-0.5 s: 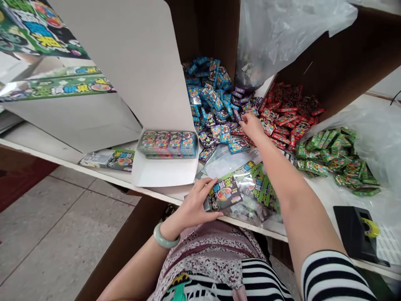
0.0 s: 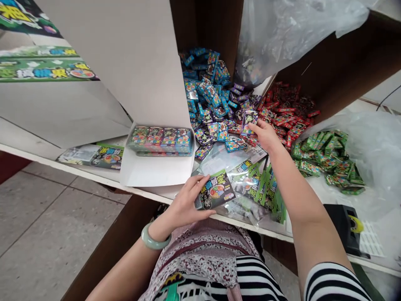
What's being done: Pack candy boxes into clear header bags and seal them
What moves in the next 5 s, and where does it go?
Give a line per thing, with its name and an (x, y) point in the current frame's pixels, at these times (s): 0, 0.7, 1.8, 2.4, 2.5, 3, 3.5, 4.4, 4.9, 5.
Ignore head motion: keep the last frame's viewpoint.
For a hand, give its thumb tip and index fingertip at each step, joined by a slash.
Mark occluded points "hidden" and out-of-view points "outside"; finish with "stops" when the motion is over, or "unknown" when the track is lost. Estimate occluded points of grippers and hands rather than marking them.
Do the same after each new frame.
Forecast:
clear header bag with black and green card: (214, 191) (219, 198) (228, 207) (222, 203) (219, 202) (223, 192) (217, 196) (228, 212) (229, 208) (232, 208)
small blue candy box: (235, 143) (235, 143) (235, 143) (234, 144) (232, 142) (259, 169) (258, 177) (256, 210) hidden hidden
small purple candy box: (249, 122) (259, 176) (246, 206) hidden hidden hidden hidden hidden hidden hidden
left hand: (214, 210)/(211, 174) (219, 215)/(218, 182) (223, 226)/(229, 189) (221, 223)/(222, 185) (219, 223)/(219, 184) (223, 211)/(219, 178) (219, 213)/(215, 180) (224, 234)/(230, 195) (230, 227)/(224, 192) (235, 227)/(226, 193)
right hand: (246, 124)/(248, 124) (268, 179)/(258, 176) (250, 220)/(243, 190) (239, 145)/(234, 138) (236, 145)/(233, 137) (263, 180)/(269, 153) (256, 189)/(254, 176) (256, 226)/(243, 206) (242, 223)/(243, 202) (250, 216)/(249, 200)

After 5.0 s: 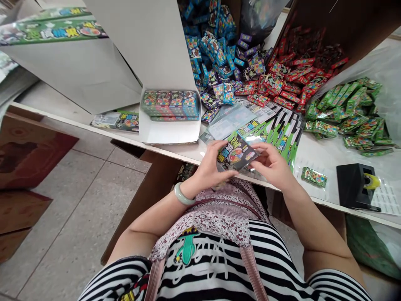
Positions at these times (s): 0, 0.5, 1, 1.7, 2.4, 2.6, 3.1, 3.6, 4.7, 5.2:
clear header bag with black and green card: (235, 155) (242, 173) (242, 178) (243, 179) (242, 175) (241, 175) (242, 174) (251, 179) (245, 181) (175, 98)
left hand: (238, 170)/(229, 142) (235, 174)/(230, 144) (237, 153)/(236, 149) (243, 155)/(238, 161) (236, 154)/(235, 150) (235, 154)/(235, 149) (237, 153)/(237, 149) (253, 159)/(249, 158) (240, 181)/(242, 176) (165, 101)/(171, 89)
right hand: (251, 160)/(251, 147) (253, 164)/(260, 150) (259, 156)/(260, 150) (256, 159)/(257, 163) (325, 162)/(319, 157) (329, 166)/(325, 163) (328, 168)/(324, 168) (282, 156)/(284, 160) (246, 156)/(249, 153) (257, 147)/(257, 146)

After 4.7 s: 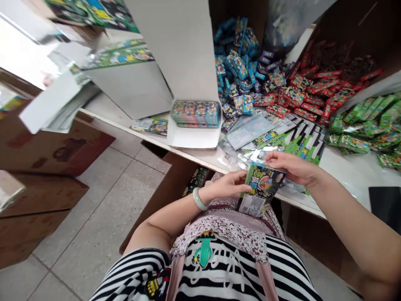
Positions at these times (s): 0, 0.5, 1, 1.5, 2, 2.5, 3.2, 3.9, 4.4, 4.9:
clear header bag with black and green card: (261, 189) (199, 107) (194, 105) stops
clear header bag with black and green card: (249, 131) (249, 131) (250, 132) (265, 122) (248, 159) (259, 152) (255, 157) (260, 185) (259, 198) (257, 197)
left hand: (255, 189)/(257, 184) (190, 109)/(197, 99) (237, 154)/(239, 142) (233, 125)/(229, 110) (245, 148)/(247, 150) (244, 154)/(251, 146) (249, 169)/(249, 154) (257, 176)/(257, 150) (261, 166)/(262, 154) (265, 164)/(260, 164)
right hand: (263, 165)/(265, 161) (275, 156)/(274, 155) (255, 143)/(250, 138) (273, 117)/(263, 114) (268, 141)/(267, 135) (265, 148)/(258, 150) (265, 163)/(265, 160) (279, 177)/(286, 160) (286, 173)/(290, 169) (276, 172)/(279, 170)

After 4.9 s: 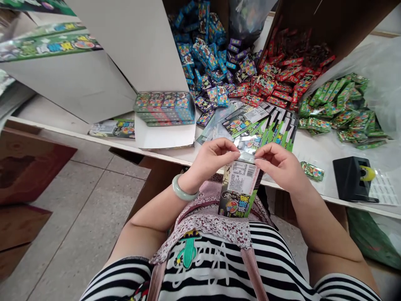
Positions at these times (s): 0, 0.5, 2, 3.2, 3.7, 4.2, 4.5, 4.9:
clear header bag with black and green card: (239, 188) (237, 190) (245, 186) (239, 189) (221, 156) (232, 142) (239, 154) (235, 151)
small green candy box: (320, 125) (320, 125) (320, 125) (320, 125) (312, 123) (313, 126) (293, 136) (272, 137)
left hand: (241, 155)/(237, 155) (236, 165)/(236, 159) (245, 161)/(240, 157) (247, 165)/(245, 155) (206, 130)/(202, 125) (221, 140)/(210, 129) (231, 168)/(239, 139) (233, 168)/(239, 137)
right hand: (252, 161)/(255, 159) (253, 167)/(253, 166) (320, 154)/(320, 155) (238, 160)/(239, 157) (321, 123)/(326, 121) (327, 123)/(329, 119) (300, 126)/(298, 123) (266, 150)/(271, 128)

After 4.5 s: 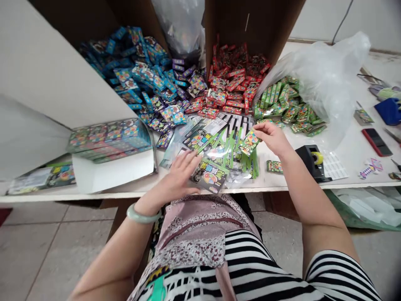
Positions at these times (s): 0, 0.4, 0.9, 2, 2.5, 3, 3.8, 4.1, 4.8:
clear header bag with black and green card: (204, 171) (197, 171) (193, 172) (196, 178) (190, 177) (189, 173) (194, 179) (196, 180) (190, 174)
small green candy box: (250, 142) (232, 147) (217, 172) (219, 177) (216, 170) (211, 173) (217, 178) (216, 177) hidden
left hand: (201, 187)/(200, 156) (200, 188)/(197, 155) (199, 190)/(191, 154) (200, 200)/(195, 161) (196, 198)/(190, 161) (196, 191)/(184, 158) (199, 201)/(192, 163) (202, 203)/(194, 164) (197, 193)/(183, 160)
right hand: (253, 132)/(252, 128) (232, 159)/(231, 137) (228, 180)/(210, 166) (227, 183)/(210, 170) (225, 177)/(210, 160) (221, 180)/(208, 165) (229, 186)/(214, 173) (227, 186)/(213, 173) (222, 125)/(220, 121)

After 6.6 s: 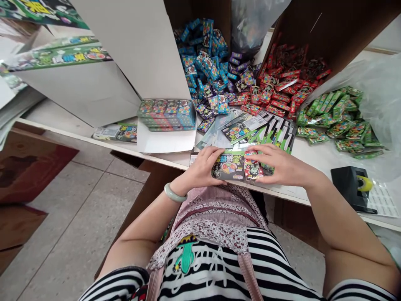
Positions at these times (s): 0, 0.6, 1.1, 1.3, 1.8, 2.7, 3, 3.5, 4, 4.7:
clear header bag with black and green card: (227, 166) (221, 163) (202, 163) (198, 161) (203, 158) (218, 163) (219, 165) (213, 161) (208, 160) (210, 159)
small purple candy box: (204, 111) (204, 111) (203, 110) (204, 106) (252, 126) (245, 160) (242, 163) hidden hidden hidden
small blue candy box: (222, 104) (222, 104) (222, 104) (222, 104) (222, 104) (222, 104) (222, 104) (222, 104) (223, 104) (254, 144)
left hand: (227, 185)/(226, 149) (222, 182)/(217, 148) (209, 181)/(197, 145) (204, 179)/(192, 144) (208, 176)/(198, 144) (221, 182)/(215, 148) (222, 187)/(217, 151) (220, 180)/(209, 148) (213, 177)/(202, 144) (214, 178)/(206, 145)
right hand: (256, 178)/(244, 161) (237, 158)/(230, 151) (202, 118)/(205, 108) (205, 110)/(207, 105) (250, 132)/(248, 125) (248, 179)/(237, 160) (243, 179)/(233, 160) (229, 162)/(222, 151) (223, 107)/(230, 99) (253, 136)/(249, 140)

